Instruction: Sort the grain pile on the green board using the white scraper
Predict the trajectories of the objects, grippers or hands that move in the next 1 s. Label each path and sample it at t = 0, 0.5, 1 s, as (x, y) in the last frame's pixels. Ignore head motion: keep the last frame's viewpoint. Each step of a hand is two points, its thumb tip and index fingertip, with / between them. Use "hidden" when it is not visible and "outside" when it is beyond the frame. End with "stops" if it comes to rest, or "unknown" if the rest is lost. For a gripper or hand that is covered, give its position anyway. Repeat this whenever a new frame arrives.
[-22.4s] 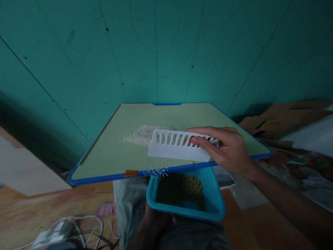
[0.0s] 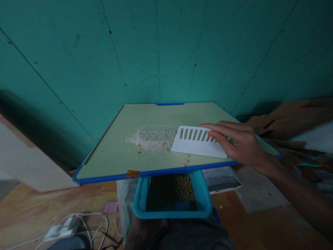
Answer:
white slotted scraper: (200, 142) (203, 153) (190, 138)
blue plastic tub of beans: hidden (184, 195) (171, 196)
right hand: (211, 134)/(200, 127) (220, 146)/(207, 139) (204, 130)/(192, 122)

